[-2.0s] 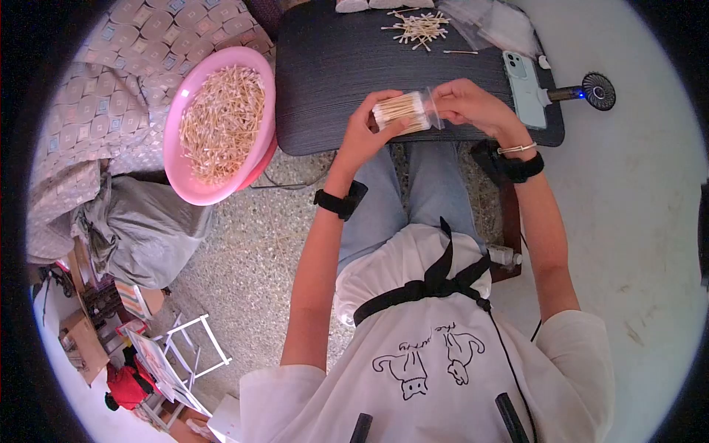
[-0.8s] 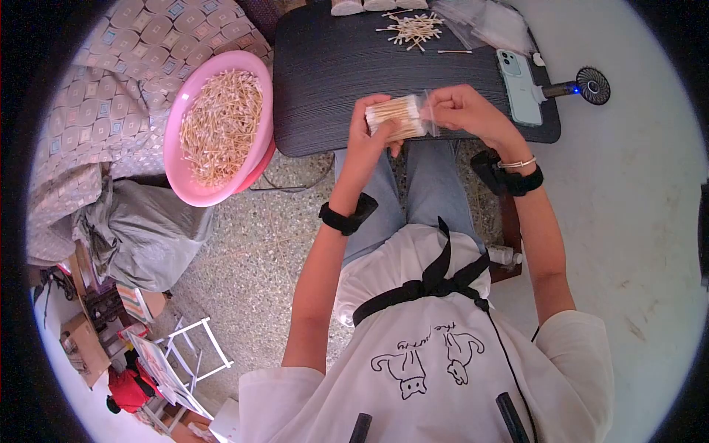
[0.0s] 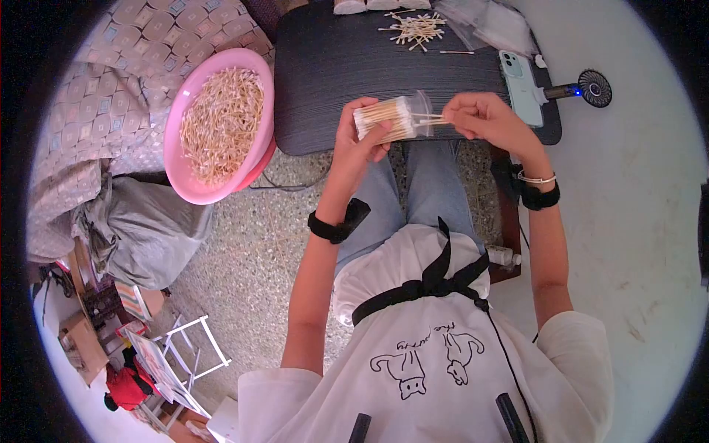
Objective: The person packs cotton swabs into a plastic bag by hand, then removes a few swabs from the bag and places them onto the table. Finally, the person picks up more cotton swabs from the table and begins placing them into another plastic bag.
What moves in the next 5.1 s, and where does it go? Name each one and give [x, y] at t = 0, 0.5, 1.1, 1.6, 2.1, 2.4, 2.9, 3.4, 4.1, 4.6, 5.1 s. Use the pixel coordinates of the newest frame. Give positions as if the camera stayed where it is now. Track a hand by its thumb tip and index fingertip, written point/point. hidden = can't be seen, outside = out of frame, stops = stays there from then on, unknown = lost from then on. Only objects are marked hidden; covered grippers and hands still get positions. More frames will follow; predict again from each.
clear zip bag of cotton swabs: [388, 120] [388, 124] [371, 109] [371, 109] [371, 109] [371, 109] [370, 108] [369, 112] [374, 114] stops
small bunch of cotton swabs: [433, 119] [434, 126] [425, 138] [416, 148] [412, 134] [408, 148] [407, 117] [398, 130] [402, 128] [399, 128] hidden
left hand: [387, 122]/[377, 104] [390, 125]/[376, 107] [411, 125]/[408, 105] [407, 143]/[417, 139] [408, 137]/[406, 121] [398, 142]/[400, 132] [400, 142]/[388, 119] [390, 136]/[381, 127] [393, 141]/[392, 128] [397, 146]/[395, 134] [367, 114]/[361, 95]
right hand: [447, 117]/[446, 123] [445, 122]/[446, 127] [438, 133]/[438, 137] [427, 146]/[429, 152] [426, 146]/[428, 154] [421, 152]/[420, 163] [420, 120]/[420, 132] [410, 133]/[415, 151] [413, 131]/[419, 148] [408, 132]/[411, 148] [397, 129]/[396, 140]

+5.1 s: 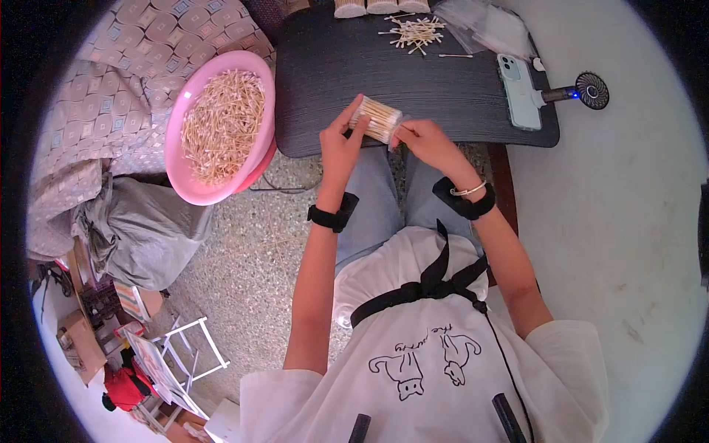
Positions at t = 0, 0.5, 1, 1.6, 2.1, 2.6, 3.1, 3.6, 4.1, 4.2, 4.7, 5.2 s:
left hand: [367, 117]/[360, 98] [359, 113]/[357, 96] [360, 113]/[357, 95] [366, 117]/[358, 96] [364, 115]/[359, 96] [361, 115]/[354, 95] [366, 125]/[355, 106] [371, 126]/[356, 103] [362, 125]/[359, 107] [362, 125]/[361, 109] [364, 125]/[362, 111] [370, 125]/[363, 118]
right hand: [396, 132]/[395, 143] [405, 128]/[406, 129] [401, 133]/[403, 137] [399, 130]/[403, 135] [403, 128]/[404, 124] [402, 119]/[400, 119] [398, 135]/[405, 108] [405, 133]/[405, 109] [410, 125]/[411, 109] [411, 125]/[411, 109] [412, 126]/[411, 108] [413, 119]/[411, 108]

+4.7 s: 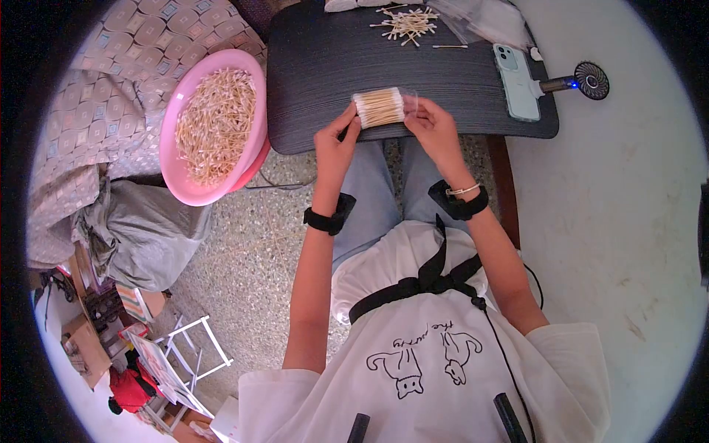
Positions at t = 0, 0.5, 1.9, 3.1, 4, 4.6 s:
clear zip bag of cotton swabs: [381, 107] [383, 109] [389, 109] [391, 110] [395, 110] [397, 114]
left hand: [357, 119]/[354, 105] [364, 119]/[356, 112] [387, 128]/[367, 93] [389, 127]/[369, 94] [395, 127]/[373, 94] [383, 115]/[376, 99]
right hand: [407, 119]/[405, 100] [407, 111]/[405, 100] [408, 107]/[420, 112] [424, 106]/[419, 106] stops

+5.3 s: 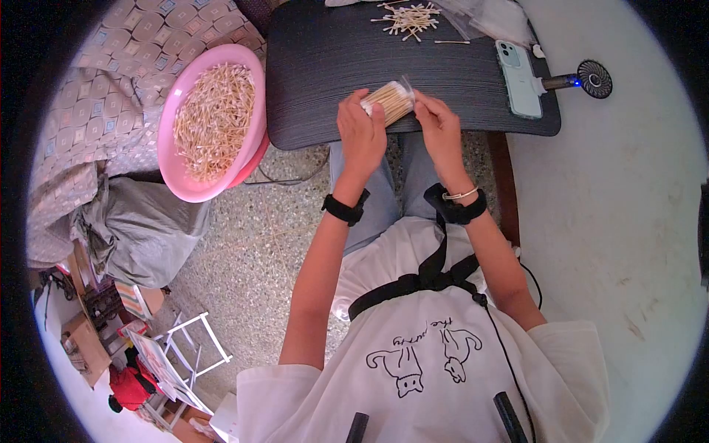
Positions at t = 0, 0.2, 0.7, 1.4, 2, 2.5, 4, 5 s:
clear zip bag of cotton swabs: [389, 103] [389, 102] [388, 105] [386, 105] [372, 103] [372, 105] [380, 104] [399, 106]
left hand: [380, 105]/[365, 92] [386, 109]/[368, 93] [399, 123]/[375, 93] [400, 117]/[386, 91] [352, 84]/[373, 88] [349, 85]/[371, 94] [380, 103]/[380, 87] [396, 115]/[390, 107]
right hand: [417, 105]/[413, 92] [415, 107]/[412, 91] [415, 108]/[412, 90] [399, 104]/[391, 86] [393, 113]/[390, 81] [386, 130]/[389, 85] [387, 113]/[386, 93] [400, 106]/[403, 93]

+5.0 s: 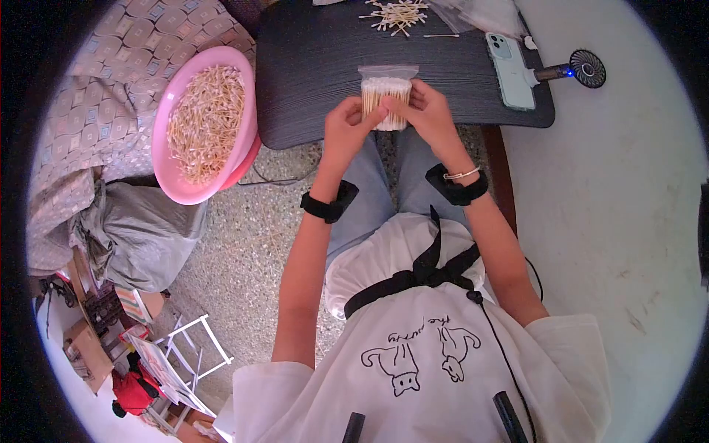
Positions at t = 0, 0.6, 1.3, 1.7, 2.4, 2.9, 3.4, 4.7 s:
clear zip bag of cotton swabs: [387, 101] [384, 100] [392, 116] [391, 122] [391, 116] [387, 104] stops
left hand: [384, 110]/[378, 102] [392, 121]/[391, 107] [374, 109]/[368, 88] [376, 114]/[363, 88] [380, 120]/[374, 103] [382, 99]/[379, 83] [371, 86]/[375, 78] [371, 88]/[381, 88]
right hand: [388, 100]/[391, 88] [394, 99]/[391, 88] [399, 106]/[406, 93] [402, 107]/[407, 99] [406, 119]/[404, 106] [393, 98]/[393, 87] [392, 85]/[390, 90] [391, 91]/[389, 94]

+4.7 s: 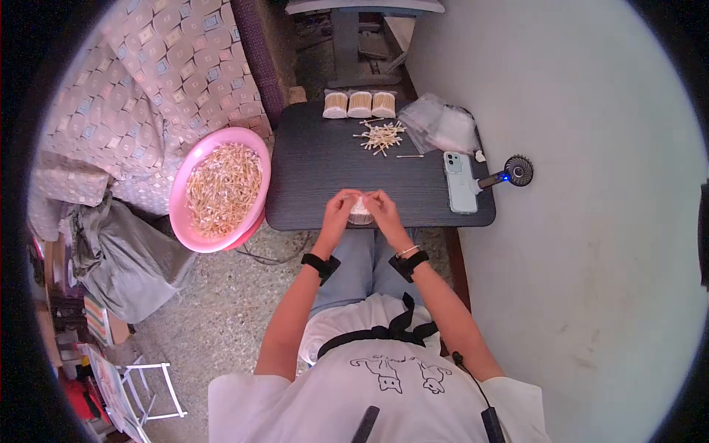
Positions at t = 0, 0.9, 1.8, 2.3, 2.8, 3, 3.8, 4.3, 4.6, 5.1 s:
clear zip bag of cotton swabs: [361, 209] [358, 203] [363, 192] [357, 183] stops
left hand: [353, 196]/[360, 197] [357, 210]/[350, 187] [363, 192]/[354, 181] [351, 184]/[342, 172] stops
right hand: [367, 200]/[366, 202] [373, 184]/[371, 188] [378, 173]/[377, 183] [365, 181]/[368, 176] [363, 184]/[369, 176] [363, 184]/[369, 177] [365, 184]/[372, 173] [364, 187]/[371, 182] [365, 187]/[371, 179] [363, 185]/[370, 176]

